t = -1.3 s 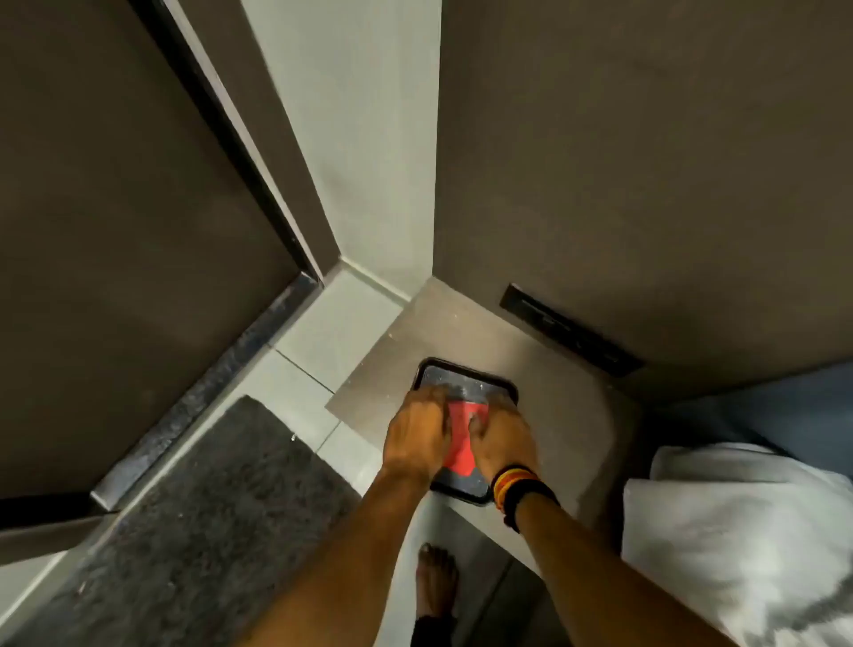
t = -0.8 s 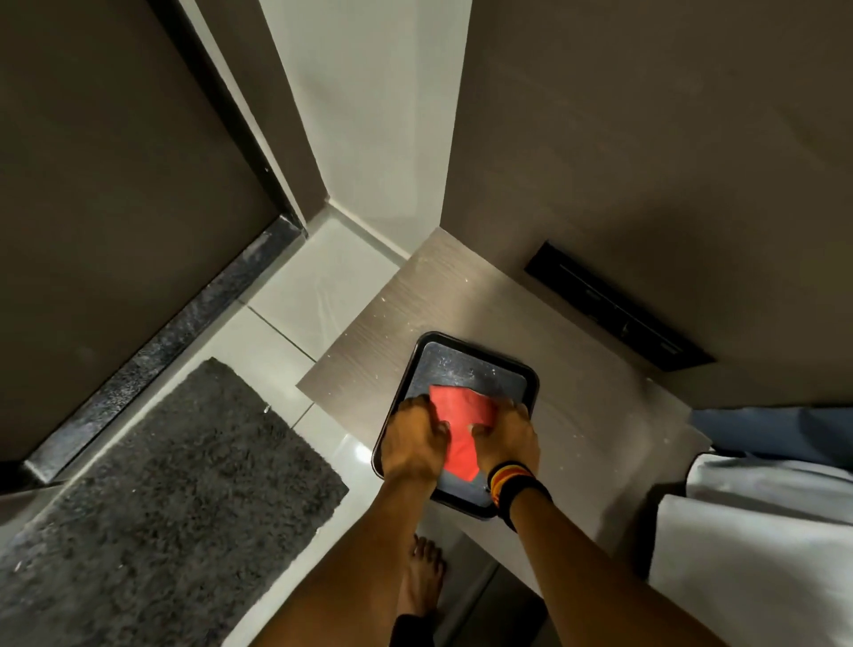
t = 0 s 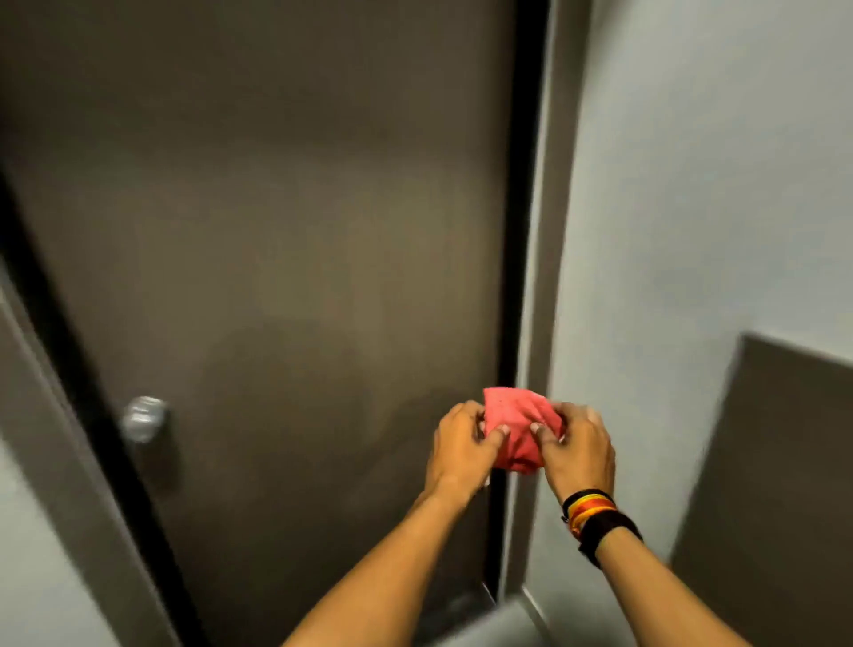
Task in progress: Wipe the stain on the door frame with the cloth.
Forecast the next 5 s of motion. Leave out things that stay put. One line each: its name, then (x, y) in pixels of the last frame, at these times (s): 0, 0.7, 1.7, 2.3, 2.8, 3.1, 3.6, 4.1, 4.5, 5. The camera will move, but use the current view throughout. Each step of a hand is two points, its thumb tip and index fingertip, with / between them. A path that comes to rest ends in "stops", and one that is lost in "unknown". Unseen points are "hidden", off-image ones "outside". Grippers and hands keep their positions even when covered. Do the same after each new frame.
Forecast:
red cloth: (518, 427) outside outside outside outside outside outside outside (10, 398) (175, 489)
left hand: (503, 431)/(490, 434) outside outside outside outside outside outside outside outside (138, 455)/(147, 453)
right hand: (536, 424)/(544, 409) outside outside outside outside outside outside outside outside (188, 492)/(211, 475)

